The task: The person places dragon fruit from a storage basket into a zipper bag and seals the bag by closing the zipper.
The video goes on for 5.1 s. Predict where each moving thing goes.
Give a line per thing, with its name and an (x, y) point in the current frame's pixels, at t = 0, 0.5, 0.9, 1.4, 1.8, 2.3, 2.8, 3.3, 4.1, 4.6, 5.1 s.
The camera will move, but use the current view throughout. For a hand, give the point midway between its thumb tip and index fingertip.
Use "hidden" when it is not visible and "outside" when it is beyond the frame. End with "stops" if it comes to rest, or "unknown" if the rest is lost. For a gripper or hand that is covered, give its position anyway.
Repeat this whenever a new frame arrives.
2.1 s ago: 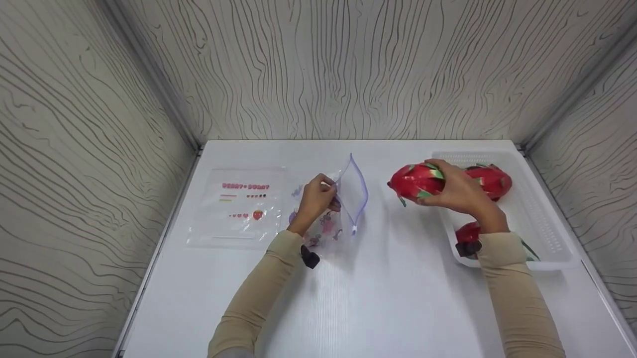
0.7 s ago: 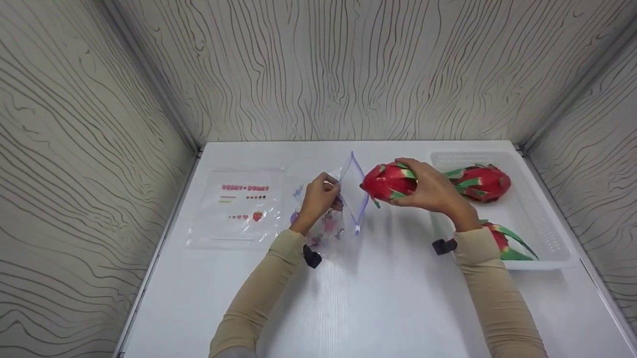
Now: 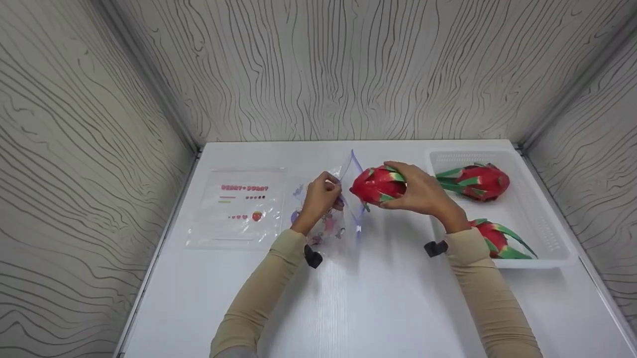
red dragon fruit with green leaves: (379, 186) (373, 190) (371, 193) (368, 198) (366, 202) (362, 205) (361, 208) (362, 209) stops
right hand: (391, 194) (383, 198) (382, 201) (378, 206) (374, 210) (371, 215) (371, 218) (371, 219) (374, 218) (383, 218) (384, 219)

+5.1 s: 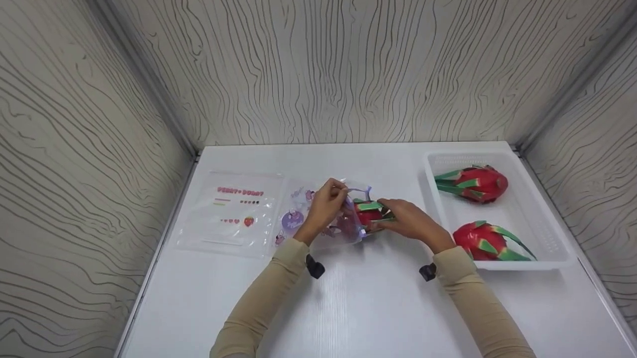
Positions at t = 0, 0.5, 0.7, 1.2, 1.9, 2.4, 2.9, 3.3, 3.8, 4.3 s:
red dragon fruit with green leaves: (362, 216) (359, 217) (356, 216) (349, 211) (336, 209) (329, 208) (324, 208) stops
right hand: (383, 222) (379, 221) (378, 218) (371, 214) (360, 213) (355, 214) (350, 211) (348, 211) (354, 218) (359, 217)

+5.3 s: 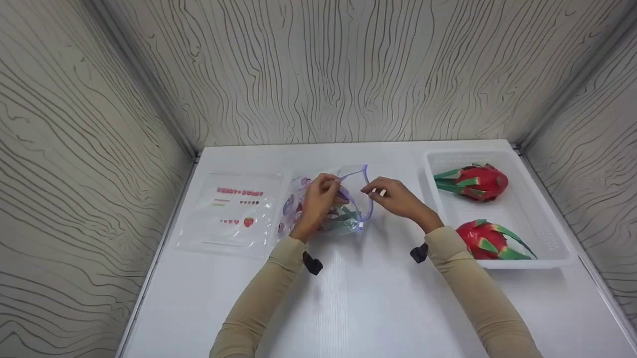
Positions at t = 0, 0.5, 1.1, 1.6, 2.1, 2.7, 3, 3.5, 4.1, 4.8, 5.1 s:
right hand: (373, 203) (389, 194) (407, 187) (422, 183) (436, 181) (450, 179) (456, 179) (469, 183) (479, 181) (493, 180) (498, 180)

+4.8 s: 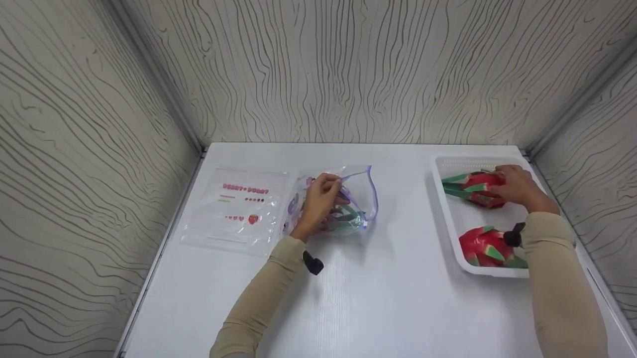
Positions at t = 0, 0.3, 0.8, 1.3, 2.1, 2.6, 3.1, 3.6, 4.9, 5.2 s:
right hand: (502, 186) (507, 187) (503, 193) (505, 197) (497, 205) (495, 205) (492, 207) (491, 205) (487, 197) (486, 197)

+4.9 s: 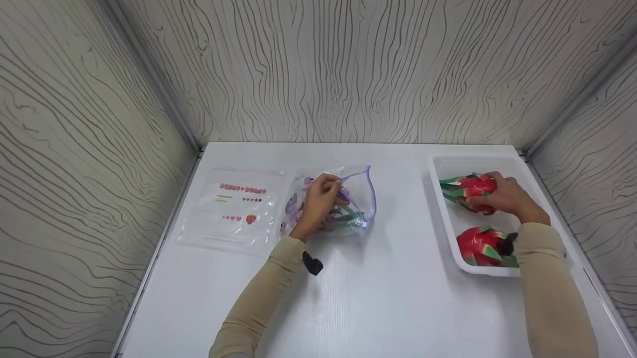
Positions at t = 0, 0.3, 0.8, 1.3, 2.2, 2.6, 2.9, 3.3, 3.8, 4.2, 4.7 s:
red dragon fruit with green leaves: (478, 192) (477, 190) (477, 187) (481, 184) (487, 174) (488, 168) (488, 166) (486, 164) (481, 166) (474, 167) (463, 168)
right hand: (484, 197) (483, 197) (483, 195) (487, 192) (492, 182) (493, 178) (494, 176) (492, 174) (487, 175) (480, 177) (469, 178)

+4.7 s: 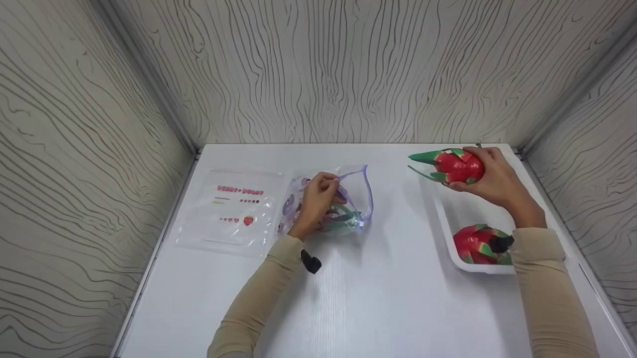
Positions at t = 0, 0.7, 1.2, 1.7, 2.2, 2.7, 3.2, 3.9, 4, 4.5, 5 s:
red dragon fruit with green leaves: (459, 167) (448, 170) (440, 171) (432, 172) (424, 174) (416, 174) (409, 177) (398, 180) (396, 180) (388, 182) (381, 183)
right hand: (465, 176) (453, 179) (446, 180) (438, 182) (431, 183) (422, 183) (416, 186) (405, 190) (403, 191) (395, 192) (388, 193)

